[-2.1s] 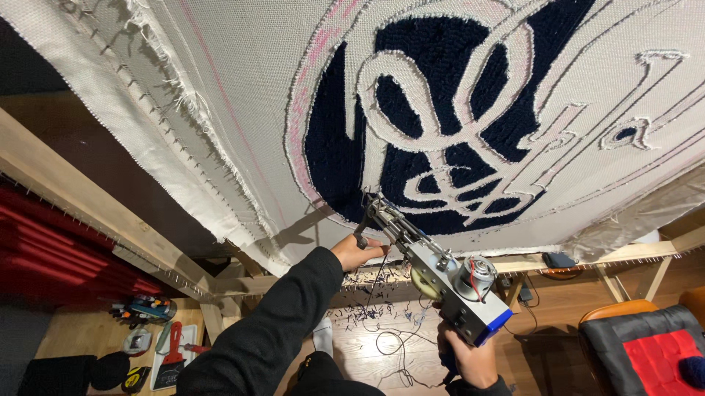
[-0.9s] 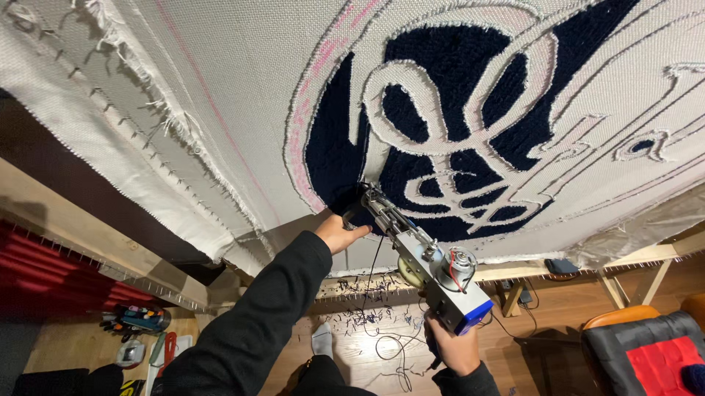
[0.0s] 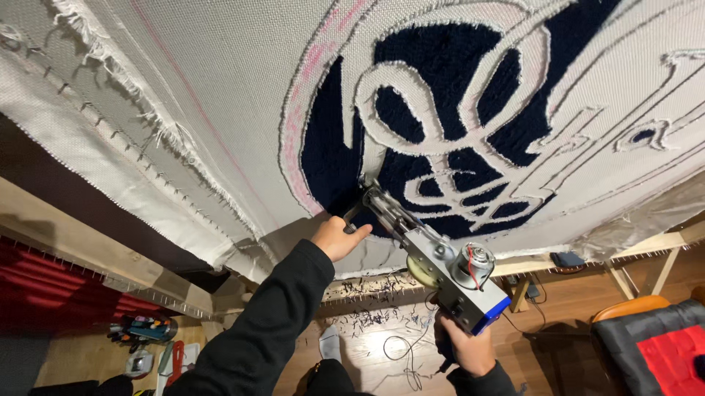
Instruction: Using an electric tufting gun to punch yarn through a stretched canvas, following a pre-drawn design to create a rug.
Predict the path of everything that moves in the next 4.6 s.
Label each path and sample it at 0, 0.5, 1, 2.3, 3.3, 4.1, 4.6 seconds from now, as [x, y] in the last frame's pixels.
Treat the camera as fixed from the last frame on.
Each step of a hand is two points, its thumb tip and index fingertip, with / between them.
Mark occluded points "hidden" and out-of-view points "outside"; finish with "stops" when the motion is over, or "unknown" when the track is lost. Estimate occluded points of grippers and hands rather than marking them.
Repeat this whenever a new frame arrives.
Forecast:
electric tufting gun: [443, 266] [446, 258] [453, 258] [462, 258] [466, 242] [521, 286] [506, 309]
left hand: [371, 231]/[341, 242] [373, 227]/[342, 239] [374, 223]/[341, 232] [380, 208]/[338, 217] [380, 192]/[332, 200] [445, 243]/[440, 256] [431, 281]/[425, 285]
right hand: [444, 323]/[450, 317] [446, 318]/[451, 300] [449, 316]/[449, 303] [460, 316]/[459, 314] [460, 308]/[466, 314] unknown

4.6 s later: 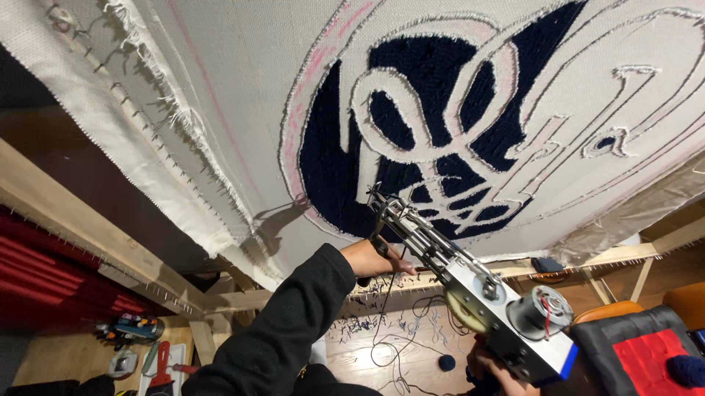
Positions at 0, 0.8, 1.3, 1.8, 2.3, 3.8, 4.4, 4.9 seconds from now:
electric tufting gun: [485, 299] [420, 299] [415, 294] [411, 286] [395, 270] [417, 262] stops
left hand: [415, 272]/[410, 277] [376, 266]/[354, 267] [368, 263]/[341, 267] [365, 255]/[340, 257] [343, 228]/[322, 238] [341, 228]/[326, 237] stops
right hand: [473, 354]/[481, 358] [416, 369]/[438, 352] [413, 361]/[427, 347] [406, 347]/[424, 329] [393, 327]/[411, 308] [416, 322]/[428, 306] [419, 315]/[420, 305] [423, 318]/[432, 300]

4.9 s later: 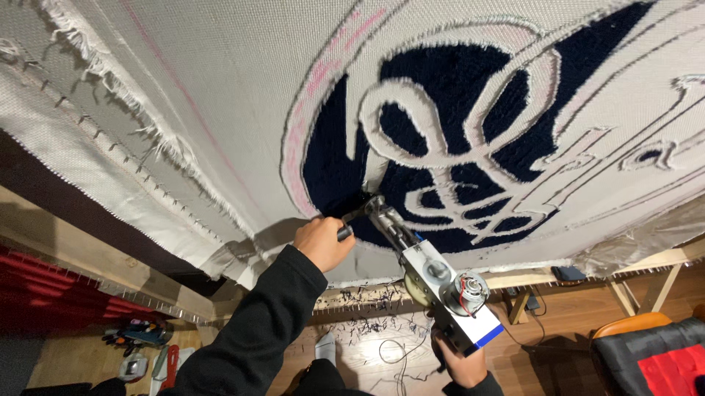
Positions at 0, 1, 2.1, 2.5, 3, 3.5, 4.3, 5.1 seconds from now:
electric tufting gun: [436, 277] [436, 263] [449, 255] [449, 245] [453, 242] [454, 242] [462, 240] [490, 276]
left hand: [350, 238]/[334, 251] [348, 233]/[332, 244] [348, 222]/[334, 239] [348, 220]/[329, 231] [348, 215]/[329, 227] [346, 211]/[326, 222] [344, 202]/[323, 213] [426, 246]/[428, 241]
right hand: [438, 337]/[447, 317] [437, 328]/[452, 308] [442, 320]/[449, 322] [450, 314]/[456, 292] [452, 313]/[456, 298] [455, 316]/[460, 291] [460, 312]/[463, 293] [483, 346]/[491, 340]

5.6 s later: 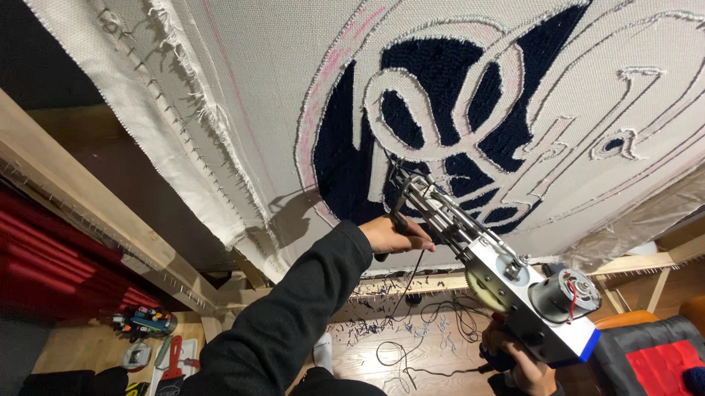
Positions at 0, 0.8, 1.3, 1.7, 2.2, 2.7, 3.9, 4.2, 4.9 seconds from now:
electric tufting gun: [502, 277] [487, 299] [484, 296] [482, 294] [480, 291] [479, 291] [442, 281] [441, 280] [424, 257]
left hand: [428, 250]/[433, 252] [417, 289]/[414, 278] [353, 209]/[374, 174] [334, 218]/[363, 188] [344, 216]/[370, 196] [330, 228]/[354, 200] [399, 263]/[394, 267] [397, 262]/[394, 264] [378, 240]/[366, 244]
right hand: [505, 348]/[504, 335] [482, 362]/[482, 357] unknown

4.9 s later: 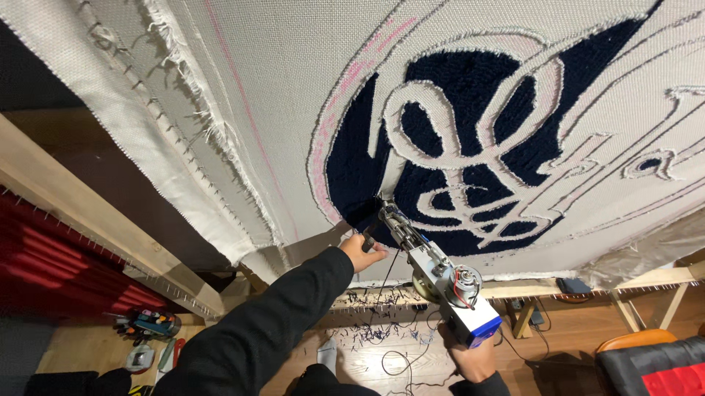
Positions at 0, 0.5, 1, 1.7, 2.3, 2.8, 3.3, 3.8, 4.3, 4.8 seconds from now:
electric tufting gun: [436, 275] [430, 279] [435, 280] [437, 280] [443, 276] [447, 273] [449, 273] [451, 269] stops
left hand: [388, 256]/[376, 259] [373, 243]/[353, 256] [369, 245]/[351, 257] [369, 241]/[354, 253] [370, 239]/[356, 251] [367, 235]/[352, 247] [369, 231]/[354, 242] [368, 226]/[352, 238] [366, 222]/[350, 233] [367, 218]/[350, 231]
right hand: [442, 333]/[452, 316] [430, 338]/[443, 328] [433, 342]/[441, 332] [436, 343]/[455, 324] [444, 344]/[461, 325] [443, 343]/[458, 326] [448, 341]/[455, 333] [448, 341]/[473, 319] stops

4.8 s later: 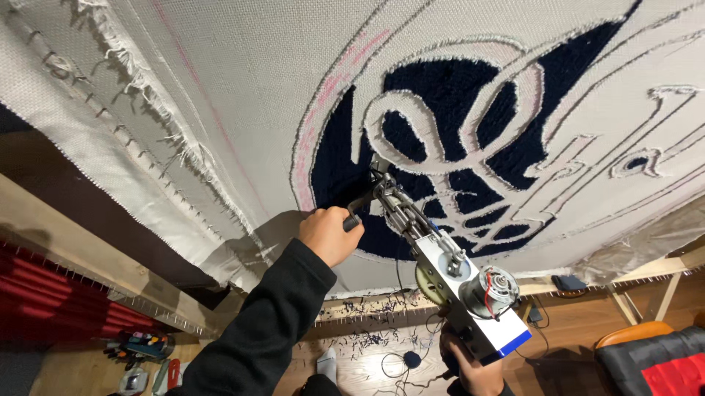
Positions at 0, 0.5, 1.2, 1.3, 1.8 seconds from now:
left hand: [358, 231]/[342, 245] [357, 226]/[341, 242] [357, 221]/[340, 238] [358, 221]/[341, 238] [358, 215]/[341, 233]
right hand: [452, 349]/[468, 326] [448, 340]/[454, 329] [450, 336]/[453, 326] [447, 334]/[447, 323] [446, 331]/[443, 315]

